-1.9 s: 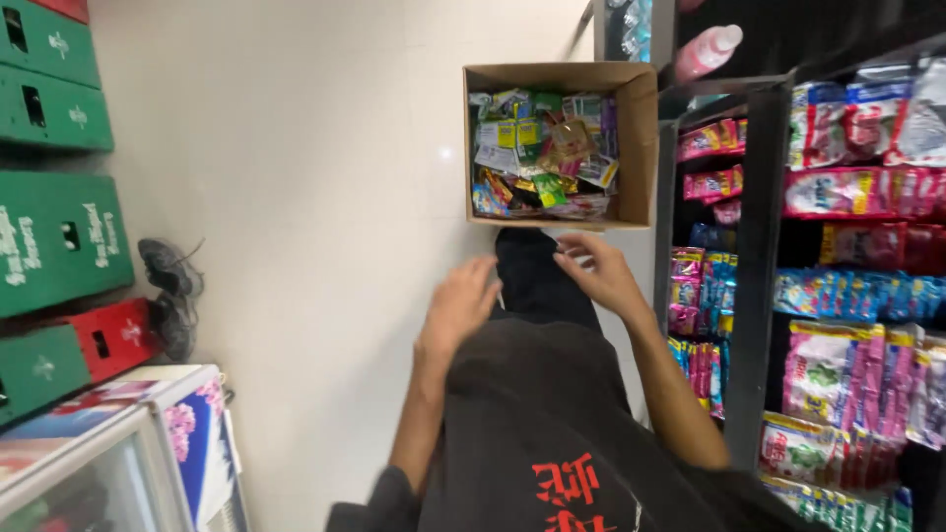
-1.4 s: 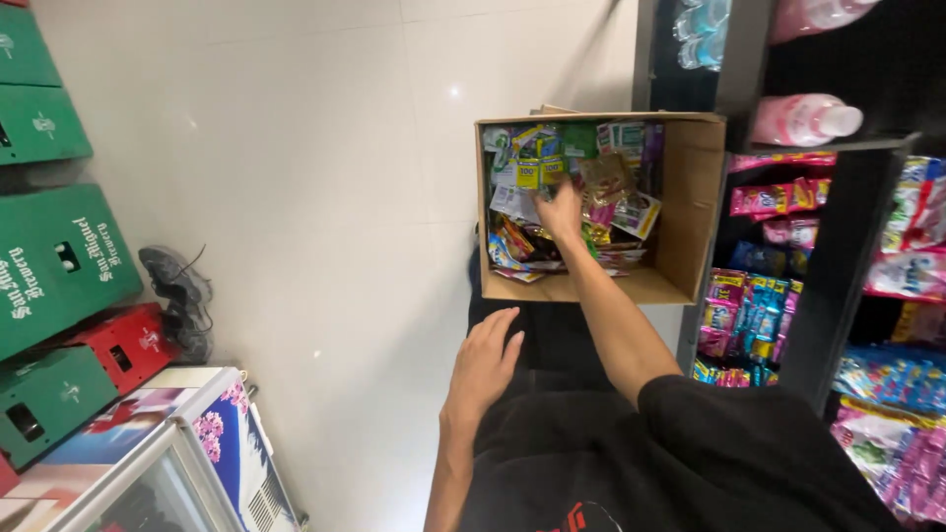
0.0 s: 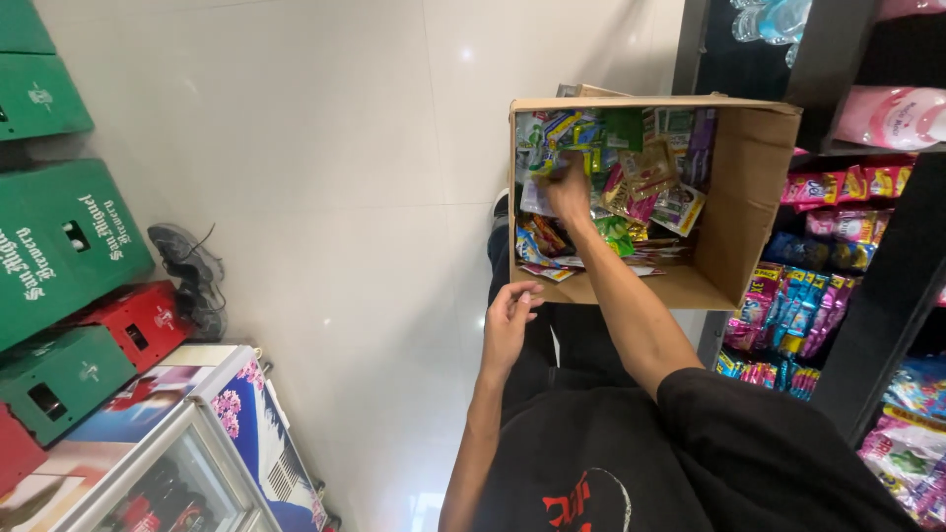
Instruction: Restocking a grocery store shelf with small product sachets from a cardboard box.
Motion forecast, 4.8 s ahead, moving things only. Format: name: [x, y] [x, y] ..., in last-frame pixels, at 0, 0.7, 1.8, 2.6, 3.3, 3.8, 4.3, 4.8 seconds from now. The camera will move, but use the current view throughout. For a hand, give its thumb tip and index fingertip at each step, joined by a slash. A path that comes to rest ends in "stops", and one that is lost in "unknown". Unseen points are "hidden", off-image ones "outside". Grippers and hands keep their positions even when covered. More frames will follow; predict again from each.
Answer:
green and yellow sachets: hidden hidden [503, 318] [504, 346] [684, 479] outside outside outside
bunch of gold and black sachets: hidden hidden [550, 243] [604, 275] [735, 480] outside outside outside
left hand: [526, 293]/[534, 285] [540, 290]/[549, 283] [500, 319]/[508, 293] [516, 328]/[521, 298] [672, 469]/[731, 473] outside outside outside
right hand: [539, 174]/[562, 154] [552, 188]/[576, 170] [560, 244]/[567, 236] [643, 281]/[640, 280] [785, 515]/[803, 491] outside outside outside

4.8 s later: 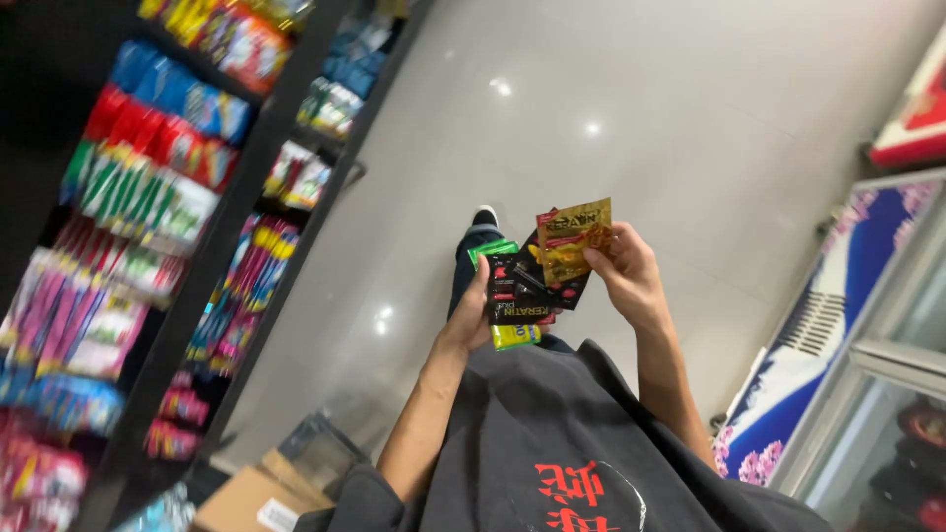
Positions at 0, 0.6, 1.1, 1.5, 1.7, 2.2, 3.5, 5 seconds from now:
green and yellow sachets: [504, 291] outside outside outside outside outside outside outside
bunch of gold and black sachets: [556, 259] outside outside outside outside outside outside outside
left hand: [477, 255]/[545, 263] outside outside outside outside outside outside outside
right hand: [590, 249]/[590, 231] outside outside outside outside outside outside outside

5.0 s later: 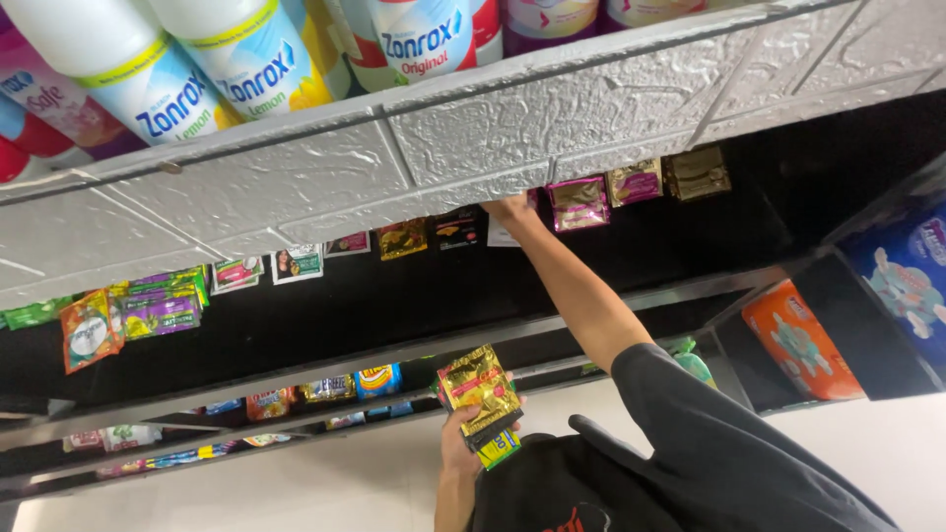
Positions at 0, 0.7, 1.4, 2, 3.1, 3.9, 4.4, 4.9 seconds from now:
bunch of gold and black sachets: [480, 393] [481, 396] [482, 397] [475, 405] [492, 399] [495, 394] [501, 395] [493, 390]
strip of white and pink Keratin sachets: [506, 225] [511, 226] [520, 232] [521, 219] [515, 229] [531, 213] [521, 221] [518, 217]
left hand: [474, 406]/[492, 371] [476, 410]/[495, 374] [477, 410]/[502, 385] [472, 418]/[492, 389] [486, 409]/[510, 382] [488, 405]/[514, 384] [494, 404]/[520, 386] [485, 399]/[509, 375]
right hand: [468, 175]/[471, 154] [495, 182]/[495, 159] [519, 270]/[515, 251] [493, 191]/[479, 176] [531, 196]/[527, 203] [551, 198]/[549, 174] [551, 178]/[541, 170] [577, 146]/[553, 141]

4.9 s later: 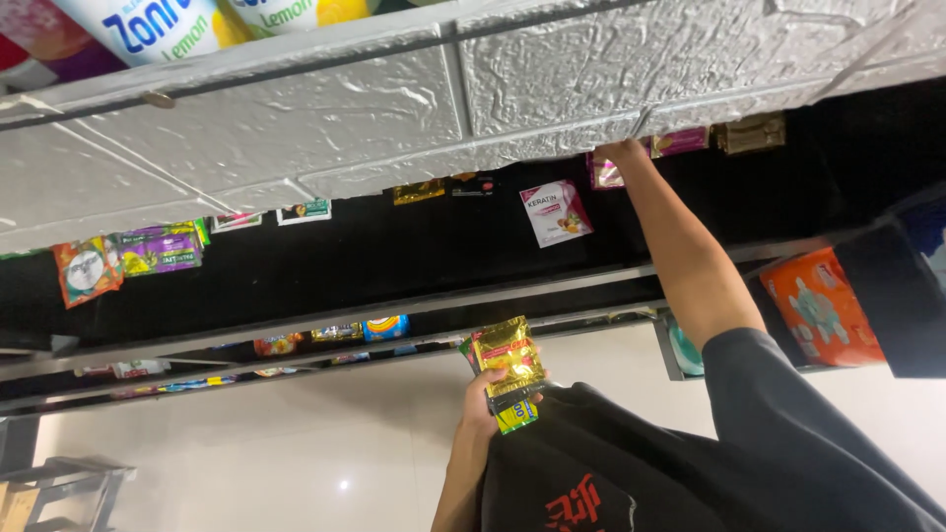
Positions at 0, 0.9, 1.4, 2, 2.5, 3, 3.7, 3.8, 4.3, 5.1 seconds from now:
green and yellow sachets: [510, 399] [510, 397] [507, 394] [512, 395] [511, 397] [510, 397] [426, 257] [435, 242] stops
bunch of gold and black sachets: [508, 359] [508, 358] [504, 356] [510, 358] [506, 360] [505, 360] [434, 216] [444, 202] [457, 233] [457, 233]
strip of white and pink Keratin sachets: [546, 172] [539, 161] hidden hidden hidden hidden [529, 154] [526, 152] [535, 160] [563, 206]
white and pink Keratin sachet: [556, 213] [556, 213] [556, 213] [556, 213] [556, 213] [556, 213] [556, 213] [556, 213] [556, 213] [577, 268]
left hand: [501, 370]/[526, 345] [501, 365]/[524, 340] [498, 364]/[521, 340] [504, 366]/[527, 345] [500, 369]/[524, 347] [500, 370]/[524, 352] [428, 223]/[417, 195] [439, 205]/[422, 177] [476, 203]/[435, 175] [564, 259]/[555, 225]
right hand: [617, 90]/[589, 81] [596, 81]/[569, 72] [557, 76]/[543, 63] [524, 144]/[531, 119] [529, 152]/[533, 135] [512, 143]/[513, 118] [552, 149]/[553, 119] [547, 144]/[550, 115] [559, 136]/[554, 126] [574, 243]/[585, 191]

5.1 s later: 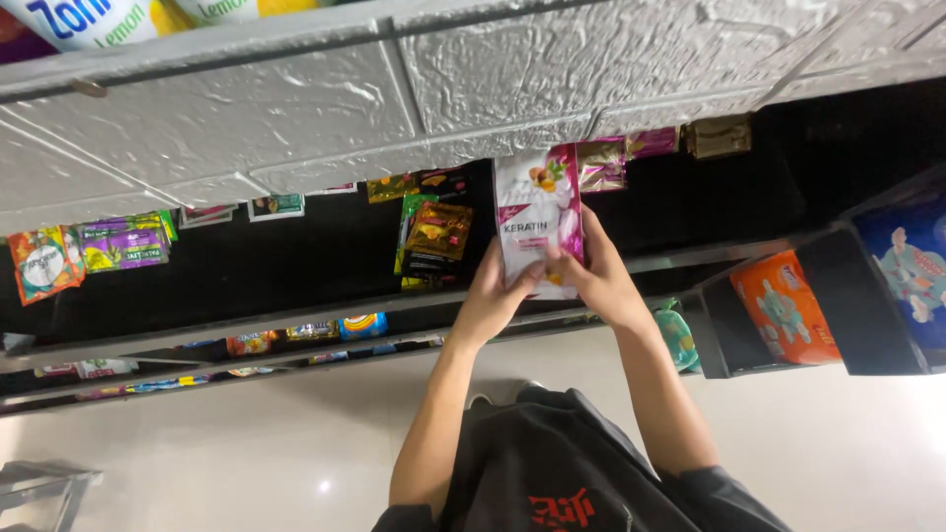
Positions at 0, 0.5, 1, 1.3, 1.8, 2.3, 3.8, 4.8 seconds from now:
strip of white and pink Keratin sachets: [538, 214] [543, 221] [534, 213] [529, 208] [534, 179] [515, 176] [526, 158] hidden
white and pink Keratin sachet: [550, 276] [549, 296] hidden hidden hidden [531, 225] stops
left hand: [538, 267]/[530, 233] [530, 254]/[541, 243] [517, 254]/[517, 234] [521, 254]/[515, 242] [526, 207]/[513, 183] [507, 182]/[479, 161] [507, 153]/[512, 151] unknown
right hand: [548, 251]/[560, 200] [560, 295]/[561, 265] [567, 253]/[558, 232] [552, 238]/[566, 216] [550, 208]/[560, 173] [532, 182]/[544, 173] [546, 153]/[542, 131] [549, 139]/[535, 127]

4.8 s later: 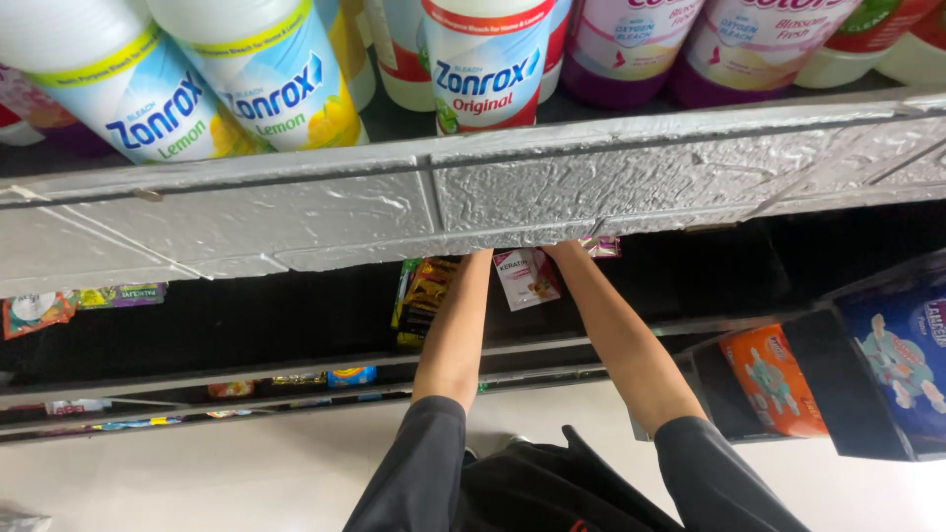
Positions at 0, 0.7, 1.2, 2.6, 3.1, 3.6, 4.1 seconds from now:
right hand: [546, 189]/[533, 177] [528, 185]/[514, 182] [521, 216]/[524, 184] [530, 230]/[531, 206] [524, 229]/[524, 209] [526, 228]/[529, 205] [532, 225]/[532, 203]

